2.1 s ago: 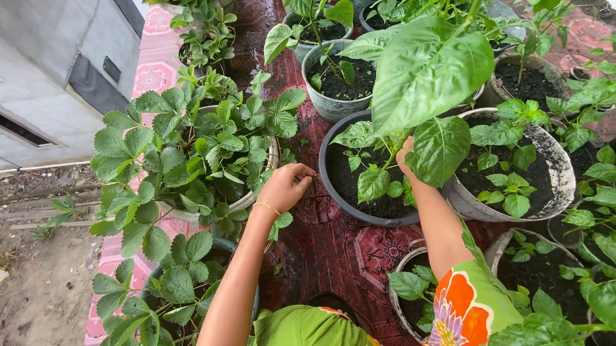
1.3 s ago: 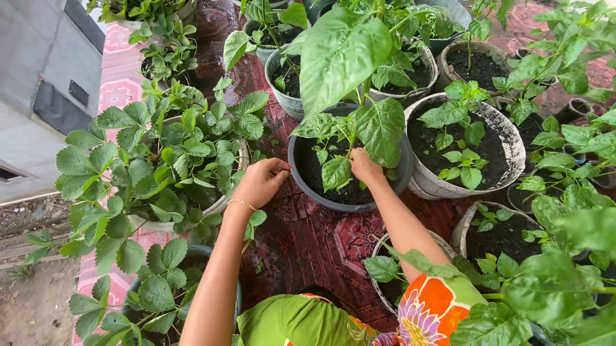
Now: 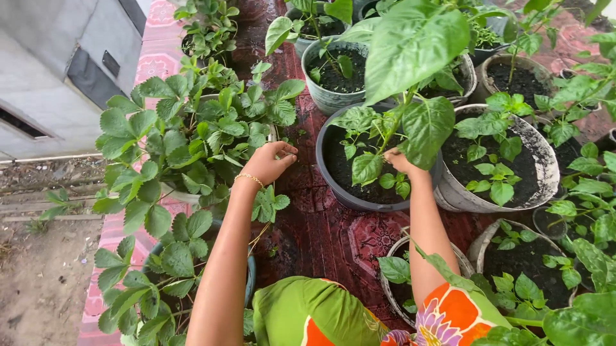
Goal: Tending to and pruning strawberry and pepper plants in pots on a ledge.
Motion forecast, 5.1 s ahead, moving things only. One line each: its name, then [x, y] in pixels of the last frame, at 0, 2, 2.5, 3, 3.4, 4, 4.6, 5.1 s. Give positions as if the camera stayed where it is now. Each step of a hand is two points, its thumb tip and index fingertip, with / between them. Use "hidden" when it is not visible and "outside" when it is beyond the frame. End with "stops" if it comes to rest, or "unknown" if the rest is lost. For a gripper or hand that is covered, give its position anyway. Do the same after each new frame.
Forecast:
right hand: [386, 155]/[388, 158] [373, 178]/[383, 176] [372, 186]/[374, 184] [362, 187]/[365, 184] [376, 185]/[373, 186] [359, 179]/[368, 175] [338, 175]/[338, 175] [217, 181]/[212, 161]

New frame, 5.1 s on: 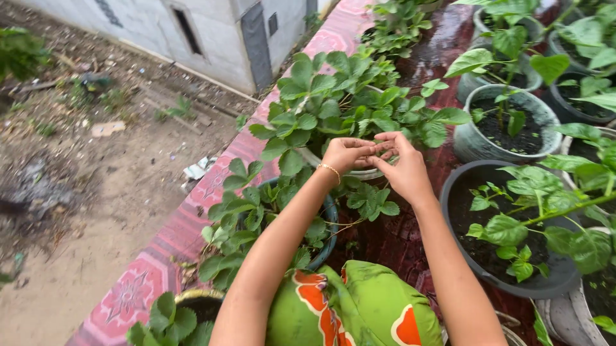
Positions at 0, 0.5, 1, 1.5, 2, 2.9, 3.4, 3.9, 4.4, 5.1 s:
left hand: [370, 146]/[373, 145] [182, 200]/[175, 194] [188, 230]/[179, 220] [196, 206]/[188, 198] [282, 210]/[283, 195] [282, 149]/[277, 149] [310, 136]/[304, 119] [349, 122]/[339, 107] [353, 135]/[347, 122] [348, 133]/[345, 118]
right hand: [373, 157]/[380, 139] [351, 164]/[349, 153] [357, 163]/[355, 150] [343, 165]/[340, 156] [304, 212]/[299, 206] [284, 133]/[283, 131] [331, 125]/[332, 114] [376, 112]/[378, 102] [361, 120]/[358, 112] [364, 119]/[368, 105]

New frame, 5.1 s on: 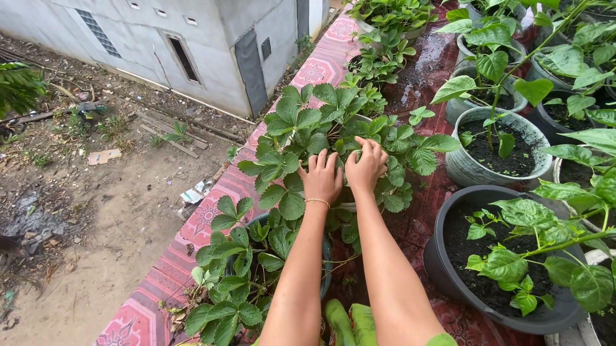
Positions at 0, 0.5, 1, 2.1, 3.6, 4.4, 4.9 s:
left hand: [338, 169]/[334, 154] [316, 170]/[319, 162] [323, 168]/[328, 154] [319, 182]/[309, 150] [335, 146]/[334, 140] [367, 161]/[379, 157] [344, 190]/[342, 187]
right hand: [354, 154]/[356, 140] [364, 163]/[358, 155] [349, 129]/[345, 117] [341, 165]/[335, 149] [325, 158]/[348, 152] [373, 173]/[369, 175] [368, 171]/[364, 167]

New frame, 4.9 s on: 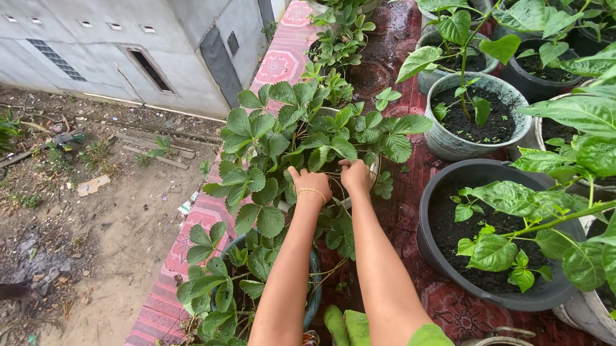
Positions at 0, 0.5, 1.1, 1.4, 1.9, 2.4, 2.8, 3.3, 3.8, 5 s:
left hand: [323, 191]/[322, 187] [319, 186]/[318, 185] [319, 180]/[327, 179] [310, 173]/[320, 174] [282, 165]/[288, 160] [316, 187]/[325, 180] [317, 201]/[321, 188] [305, 199]/[303, 166] [287, 169]/[280, 159] [292, 179]/[288, 176]
right hand: [345, 165]/[341, 162] [342, 169]/[344, 169] [350, 167]/[348, 168] [361, 159]/[362, 159] [408, 134]/[398, 127] [411, 118]/[417, 116] [421, 119]/[412, 113] [431, 116]/[429, 90] [426, 130]/[422, 111] [387, 178]/[379, 172]

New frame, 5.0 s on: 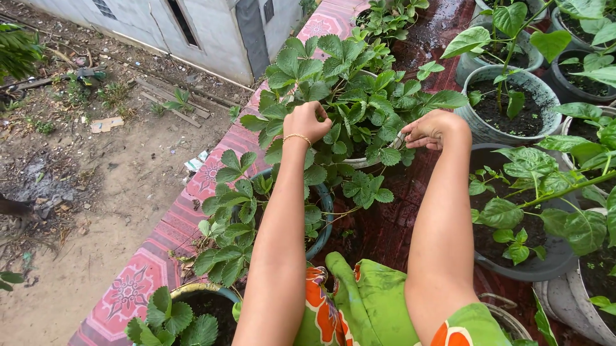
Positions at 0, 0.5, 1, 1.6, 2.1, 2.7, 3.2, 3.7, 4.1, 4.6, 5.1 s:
strawberry runner plantlet: [367, 190] [367, 190] [359, 169] [378, 172] [370, 176] [359, 171] [361, 173] [361, 164] [353, 161] stops
left hand: [324, 122]/[321, 119] [316, 120]/[314, 119] [312, 112]/[311, 110] [313, 108]/[312, 105] [312, 107]/[312, 104] [314, 109]/[313, 106] [319, 112]/[319, 107] [324, 146]/[325, 139] [316, 132]/[323, 123] [306, 144]/[308, 140] [311, 136]/[311, 131]
right hand: [410, 140]/[403, 134] [408, 157]/[405, 151] [349, 189]/[351, 182] [372, 152]/[371, 149] [367, 135]/[365, 134] [361, 136]/[360, 135] [362, 138]/[360, 136] [351, 133]/[353, 130] [339, 146]/[330, 139] [354, 153]/[344, 143] [353, 136]/[340, 133]

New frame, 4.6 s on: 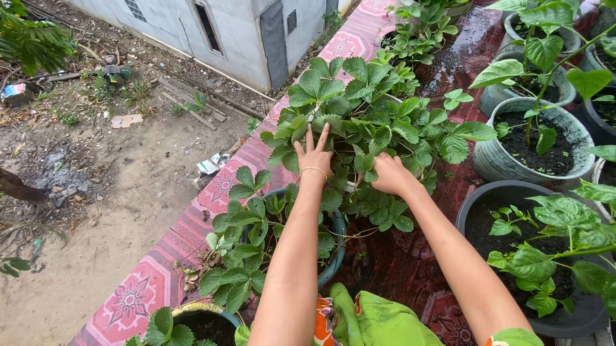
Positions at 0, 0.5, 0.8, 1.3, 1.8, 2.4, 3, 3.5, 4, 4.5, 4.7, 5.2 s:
strawberry runner plantlet: [389, 211] [389, 211] [389, 211] [389, 211] [389, 211] [372, 198] [377, 163] [380, 154] [372, 152] [357, 153] [354, 151] [350, 151]
left hand: [324, 166]/[326, 162] [330, 159]/[330, 155] [333, 155]/[335, 147] [325, 170]/[322, 166] [342, 147]/[341, 147] [338, 146]/[341, 144] [342, 159]/[336, 159] [355, 180]/[352, 179] [355, 169]/[351, 164] [345, 161]/[341, 158] [341, 161]/[339, 158] [339, 161]/[338, 156]
right hand: [373, 181]/[364, 169] [373, 164]/[361, 160] [348, 150]/[340, 146] [363, 174]/[359, 161] [381, 219]/[368, 216] [358, 209]/[355, 198] [377, 169]/[367, 170] [372, 171]/[364, 162] [358, 173]/[366, 168] [356, 177]/[362, 168] [355, 174]/[363, 166] [358, 167]/[364, 160]

